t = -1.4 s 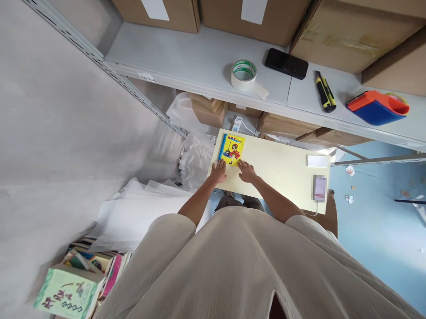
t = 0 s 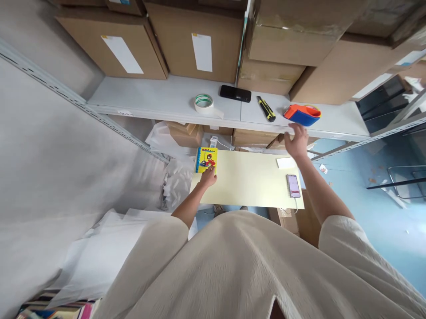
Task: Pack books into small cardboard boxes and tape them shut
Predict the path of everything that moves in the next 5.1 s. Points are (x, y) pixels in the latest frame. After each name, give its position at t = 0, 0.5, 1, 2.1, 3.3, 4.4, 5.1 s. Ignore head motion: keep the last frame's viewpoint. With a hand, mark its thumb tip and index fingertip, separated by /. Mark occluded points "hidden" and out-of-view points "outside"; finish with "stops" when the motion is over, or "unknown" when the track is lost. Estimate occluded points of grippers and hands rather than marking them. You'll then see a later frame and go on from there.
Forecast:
orange and blue tape dispenser: (302, 114) (301, 115) (297, 148) (281, 182) stops
white foam wrapping sheet: hidden hidden hidden hidden hidden (159, 254) (184, 215)
left hand: (215, 176)/(216, 167) (239, 183)/(240, 175) (251, 189)/(252, 183) (248, 195)/(248, 189) (188, 248)/(186, 238) (178, 262)/(175, 247) (197, 228)/(196, 215)
right hand: (285, 134)/(285, 124) (308, 121)/(307, 114) (300, 159)/(299, 152) (277, 188)/(278, 184) (207, 220)/(204, 220) (169, 245)/(170, 240) (210, 207)/(208, 203)

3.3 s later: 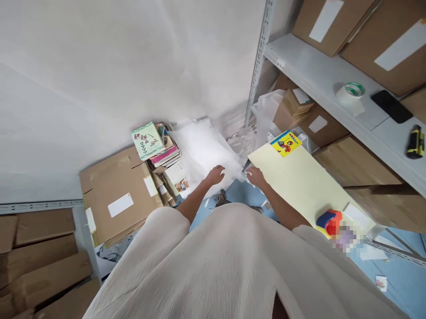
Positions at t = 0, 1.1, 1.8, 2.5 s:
white foam wrapping sheet: hidden (208, 160) (237, 156) (280, 180)
left hand: (223, 174)/(226, 169) (212, 174)/(217, 167) (239, 171)/(244, 164) (266, 181)/(270, 176)
right hand: (248, 173)/(246, 172) (218, 160)/(219, 160) (257, 169)/(257, 166) (293, 194)/(293, 189)

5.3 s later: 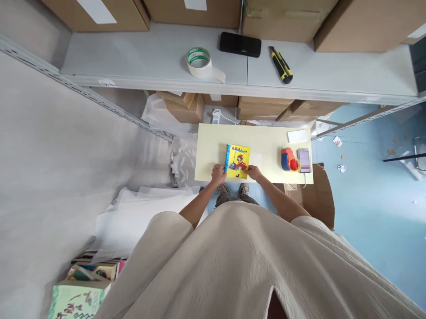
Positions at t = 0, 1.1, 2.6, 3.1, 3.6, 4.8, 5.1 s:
yellow children's book: (237, 161) (238, 159) (238, 159) (238, 157) (237, 156) (214, 157) (214, 156)
white foam wrapping sheet: (237, 162) (237, 163) (237, 158) (237, 158) (236, 158) (216, 157) (217, 156)
left hand: (225, 172)/(225, 170) (229, 173)/(225, 159) (228, 172)/(226, 159) (235, 170)/(239, 162) (239, 168)/(240, 161) (211, 164)/(208, 162) (211, 164)/(209, 160)

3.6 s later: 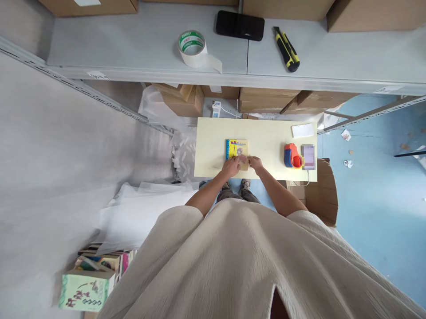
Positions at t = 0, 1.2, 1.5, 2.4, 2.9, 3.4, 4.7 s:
yellow children's book: (236, 153) (212, 154) (214, 152) (212, 149) (210, 139) (209, 136) (216, 139)
white foam wrapping sheet: (236, 154) (215, 153) (217, 152) (215, 149) (212, 139) (210, 136) (216, 139)
left hand: (239, 165)/(240, 157) (210, 160)/(207, 158) (210, 160)/(208, 156) (209, 166)/(205, 153) (208, 156)/(200, 144) (209, 160)/(209, 149) (216, 180)/(213, 168)

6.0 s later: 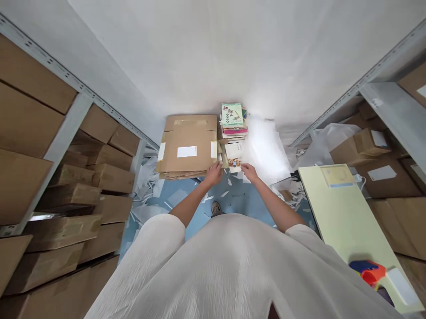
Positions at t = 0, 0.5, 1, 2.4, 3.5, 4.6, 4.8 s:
cardboard box with white labels: (188, 144) (187, 143) (186, 143) (176, 129) (296, 87) (388, 195) (390, 194)
left hand: (220, 173)/(222, 165) (191, 174)/(193, 165) (191, 172)/(193, 165) (183, 161)/(181, 148) (283, 159)/(281, 139) (375, 149)/(366, 135) (378, 151)/(370, 138)

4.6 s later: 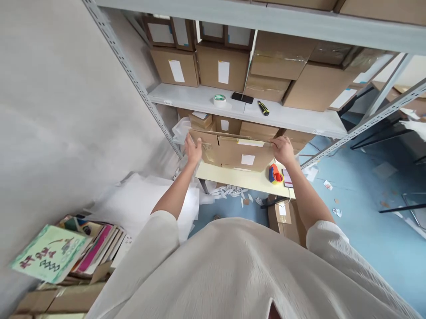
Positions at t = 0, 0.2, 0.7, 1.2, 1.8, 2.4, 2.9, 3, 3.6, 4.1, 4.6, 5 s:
cardboard box with white labels: (234, 151) (234, 149) (238, 148) (241, 144) (247, 149) (248, 149) (247, 152) (247, 153) (255, 143) (254, 150) (253, 148) (255, 146)
right hand: (272, 144)/(266, 141) (272, 144)/(267, 143) (275, 144)/(279, 137) (274, 142)/(274, 137) (275, 151)/(273, 153) (269, 150)/(278, 144) (267, 151)/(273, 143) (268, 151)/(270, 146) (278, 142)/(280, 140) (275, 147)/(276, 145) (282, 149)/(282, 146) (282, 172)/(282, 174)

